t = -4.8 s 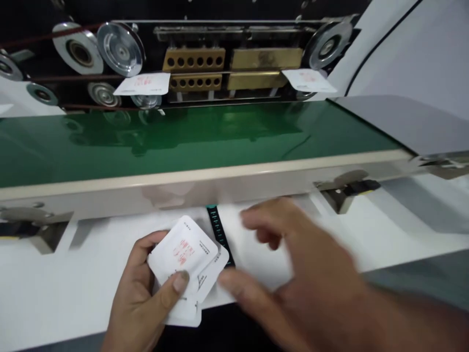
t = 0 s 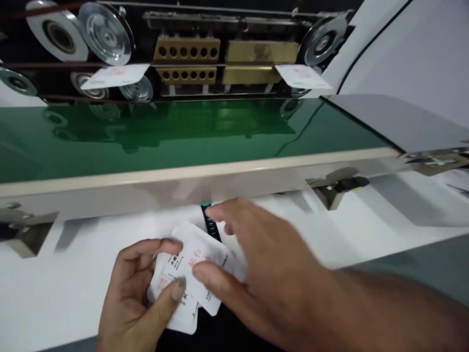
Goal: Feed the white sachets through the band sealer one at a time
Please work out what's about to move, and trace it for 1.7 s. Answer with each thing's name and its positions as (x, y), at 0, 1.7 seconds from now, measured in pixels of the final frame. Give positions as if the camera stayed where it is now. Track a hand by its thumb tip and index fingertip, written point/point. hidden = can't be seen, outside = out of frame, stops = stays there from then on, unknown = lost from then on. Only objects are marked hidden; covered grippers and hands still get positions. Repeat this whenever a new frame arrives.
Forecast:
white sachet with red print: (199, 262) (322, 72)
right hand: (191, 274)/(193, 224) (326, 67)/(330, 64)

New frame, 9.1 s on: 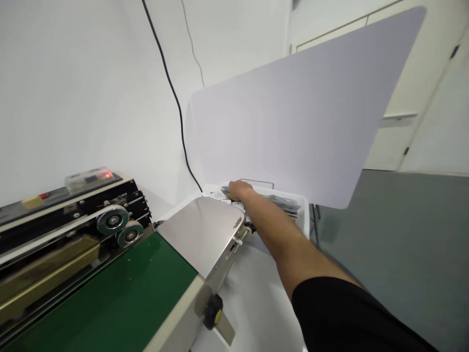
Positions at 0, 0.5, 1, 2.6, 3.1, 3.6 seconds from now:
second stack of white sachets: (228, 191) (237, 168) hidden hidden hidden hidden
white sachet with red print: hidden hidden hidden hidden (127, 239) (104, 233)
right hand: (227, 193)/(230, 189) (237, 172)/(241, 166) unknown

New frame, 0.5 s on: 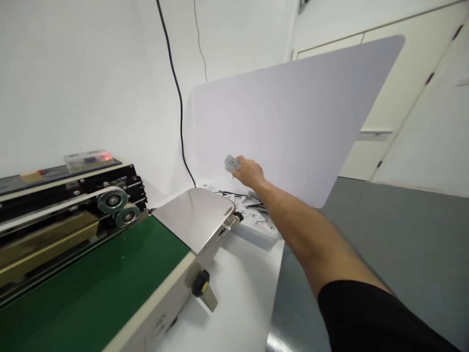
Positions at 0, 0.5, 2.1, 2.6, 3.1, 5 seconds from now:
white sachet with red print: hidden hidden hidden (131, 217) (106, 212) hidden

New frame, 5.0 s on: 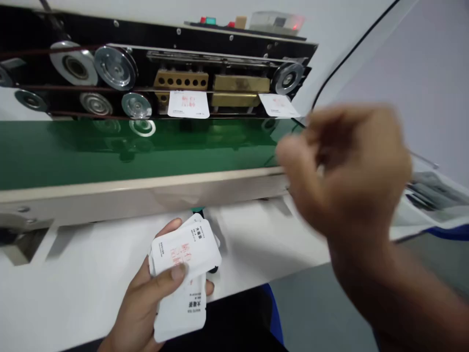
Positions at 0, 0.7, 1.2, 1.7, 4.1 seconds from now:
second stack of white sachets: (182, 282) (194, 257) (199, 246) (182, 281) hidden
white sachet with red print: (187, 250) (239, 206) (325, 114) (282, 104) (282, 104)
white sachet with red print: hidden hidden (200, 244) (188, 246) (288, 98)
right hand: (275, 149)/(297, 130) (255, 208)/(254, 201) (335, 106)/(357, 82) (292, 92)/(329, 64) (299, 98)/(331, 67)

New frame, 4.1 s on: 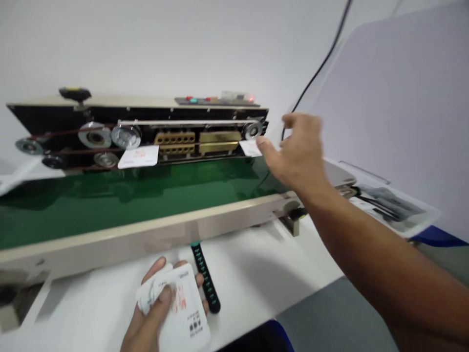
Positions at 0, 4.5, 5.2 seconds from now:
white sachet with red print: hidden (180, 302) (273, 205)
right hand: (257, 148)/(273, 129) (209, 263)/(221, 233) (270, 201)/(272, 189)

